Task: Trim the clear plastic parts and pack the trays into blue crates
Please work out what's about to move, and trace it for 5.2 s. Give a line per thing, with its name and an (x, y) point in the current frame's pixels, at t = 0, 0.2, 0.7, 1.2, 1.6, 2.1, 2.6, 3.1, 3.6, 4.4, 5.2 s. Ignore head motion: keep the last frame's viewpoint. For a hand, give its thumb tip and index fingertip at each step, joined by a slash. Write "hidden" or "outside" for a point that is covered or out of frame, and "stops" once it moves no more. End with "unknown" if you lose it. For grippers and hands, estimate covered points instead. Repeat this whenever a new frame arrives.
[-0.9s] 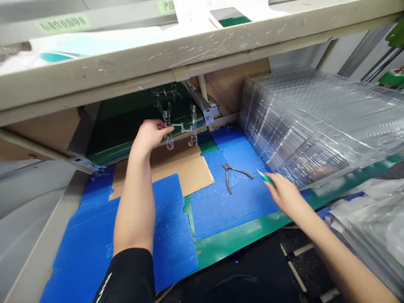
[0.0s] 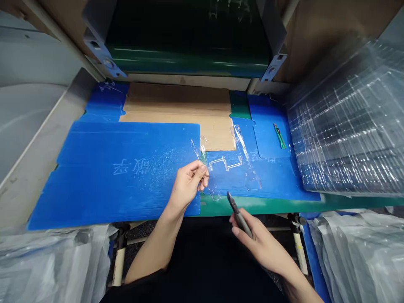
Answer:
brown cutting pliers: (239, 215) (237, 213) (234, 215) (237, 214) (247, 201) (261, 224) (261, 223) (257, 217) (247, 217) (264, 219) (286, 223)
clear plastic part: (205, 167) (216, 181) (219, 186) (224, 189) (234, 181) (227, 173) stops
clear plastic part: (246, 156) (261, 179) (265, 186) (271, 191) (269, 184) (276, 170) (280, 162) (251, 184) (235, 188) (254, 194) (241, 177)
clear zigzag plastic runner: (225, 163) (238, 180) (241, 188) (246, 190) (252, 180) (262, 169) (265, 169) (272, 189) (256, 193) (278, 199) (279, 164)
left hand: (207, 165)/(206, 177) (219, 178)/(216, 190) (221, 184)/(218, 196) (226, 185)/(222, 198) (244, 174)/(233, 185) (263, 159)/(271, 162) (264, 161)/(267, 158) (257, 180)/(245, 190) (240, 185)/(234, 196) (266, 189)/(254, 200) (274, 169)/(272, 157)
right hand: (233, 228)/(233, 227) (229, 224)/(229, 224) (229, 228)/(228, 228) (232, 230)/(231, 231) (242, 210)/(241, 213) (261, 233)/(259, 238) (255, 231)/(255, 234) (248, 228)/(249, 230) (239, 229)/(240, 230) (257, 233)/(257, 236) (276, 223)/(269, 227)

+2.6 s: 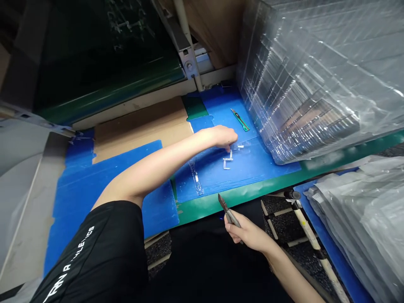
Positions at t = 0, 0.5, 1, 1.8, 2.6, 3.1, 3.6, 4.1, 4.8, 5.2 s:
green utility knife: (240, 120) (240, 120) (240, 120) (240, 120) (240, 120) (240, 120) (237, 118) (234, 115) (213, 175) (206, 191)
brown cutting pliers: (229, 215) (215, 211) (204, 215) (222, 211) (251, 207) (233, 195) (214, 133) stops
clear plastic part: (196, 177) (196, 177) (196, 177) (196, 177) (196, 177) (196, 177) (196, 177) (196, 176) (166, 185) (155, 206)
clear plastic part: (239, 146) (194, 183) (185, 191) (208, 190) (211, 173) stops
clear zigzag plastic runner: (228, 158) (214, 181) (202, 189) (226, 187) (240, 149) outside hidden hidden hidden hidden
left hand: (226, 151)/(226, 147) (193, 178)/(194, 190) (183, 187)/(186, 199) (206, 183)/(205, 196) (238, 155)/(233, 144) outside (192, 172)/(189, 177) (196, 167)/(192, 174) (171, 189)/(172, 181) (162, 210)/(167, 205)
right hand: (222, 225)/(229, 227) (207, 225)/(212, 226) (198, 229)/(201, 229) (214, 228)/(220, 229) (243, 210)/(244, 214) (228, 201)/(231, 201) (213, 126)/(225, 122) (240, 114)/(242, 116) (203, 167)/(206, 171) (204, 191)/(199, 194)

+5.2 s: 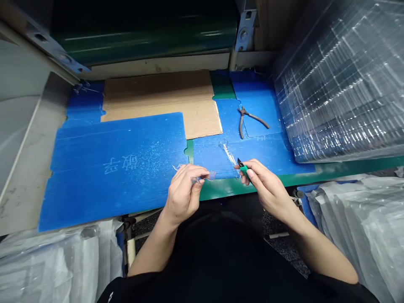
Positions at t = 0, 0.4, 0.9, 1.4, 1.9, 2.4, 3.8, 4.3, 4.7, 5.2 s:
green utility knife: (245, 172) (245, 179) (241, 189) (242, 189) (247, 168) (234, 191) (234, 196) (236, 194) (241, 177) (250, 184)
clear plastic part: (194, 175) (197, 178) (194, 180) (195, 180) (216, 184) (221, 188) (221, 192) (222, 191) (221, 194) (230, 202)
left hand: (201, 181)/(209, 177) (218, 187)/(215, 181) (220, 186)/(216, 184) (218, 187)/(216, 185) (226, 190)/(225, 188) (219, 189)/(226, 195) (219, 192)/(220, 200) (220, 191)/(222, 199) (220, 193)/(226, 201) (230, 205)/(233, 212)
right hand: (248, 170)/(238, 173) (242, 182)/(238, 177) (241, 193)/(233, 181) (243, 194)/(232, 182) (242, 169)/(234, 161) (241, 195)/(229, 176) (241, 203)/(228, 177) (241, 203)/(232, 177) (242, 180)/(232, 165) (240, 195)/(240, 198)

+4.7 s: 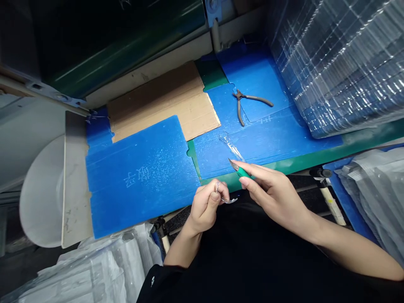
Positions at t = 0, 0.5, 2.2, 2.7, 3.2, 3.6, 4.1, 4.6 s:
green utility knife: (241, 172) (247, 184) hidden hidden (243, 151) (259, 157) (248, 166) (254, 180)
clear plastic part: (222, 194) (231, 203) hidden hidden hidden hidden hidden hidden
clear plastic part: (232, 147) (232, 147) hidden hidden (236, 159) (241, 166) (230, 168) (214, 181)
left hand: (217, 194)/(228, 200) (227, 208)/(236, 212) outside outside unknown
right hand: (239, 177)/(227, 162) (228, 200)/(233, 201) unknown

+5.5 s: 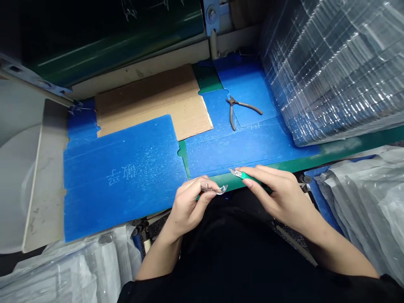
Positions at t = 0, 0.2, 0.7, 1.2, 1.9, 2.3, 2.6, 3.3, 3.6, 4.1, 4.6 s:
green utility knife: (244, 176) (233, 186) (228, 200) (231, 203) (229, 199) (238, 177) (261, 183) (258, 189) (247, 189) (237, 204) (237, 202)
clear plastic part: (210, 188) (213, 193) (213, 197) (215, 199) (213, 197) (215, 200) (199, 190) (220, 185) (206, 195) (200, 194) (199, 194)
left hand: (213, 192)/(220, 193) (207, 193)/(221, 199) (207, 198)/(218, 208) (209, 202)/(219, 210) (207, 198)/(217, 207) (210, 199)/(221, 207) (178, 184)/(199, 195) (225, 196)/(216, 178) (216, 199)/(221, 196) (212, 203)/(210, 200) (211, 203)/(207, 201)
right hand: (244, 181)/(233, 171) (240, 193)/(225, 172) (238, 206)/(217, 185) (241, 209)/(220, 187) (237, 209)/(219, 187) (239, 185)/(227, 167) (241, 186)/(239, 174) (243, 186)/(238, 186) (236, 195)/(233, 183) (241, 210)/(231, 195) (242, 208)/(229, 195)

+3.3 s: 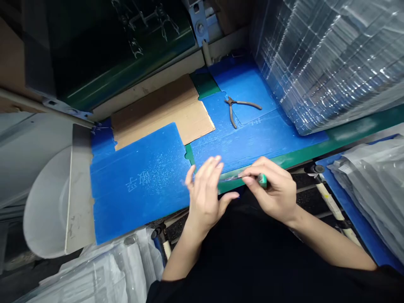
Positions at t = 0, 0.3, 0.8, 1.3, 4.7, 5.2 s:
green utility knife: (260, 179) (250, 180) (243, 196) (243, 194) (253, 84) (260, 90)
clear plastic part: (224, 179) (213, 189) (207, 189) (206, 189) hidden hidden
pair of clear plastic parts joined by a runner: (149, 23) (149, 23) (149, 23) (149, 23) hidden (154, 78)
left hand: (230, 189)/(220, 173) (221, 192)/(227, 189) (218, 195)/(217, 194) (218, 196)/(215, 196) unknown
right hand: (246, 178)/(241, 178) (240, 186)/(236, 175) (246, 200)/(235, 187) (247, 199)/(234, 188) (247, 88)/(254, 83) (235, 121)/(243, 106)

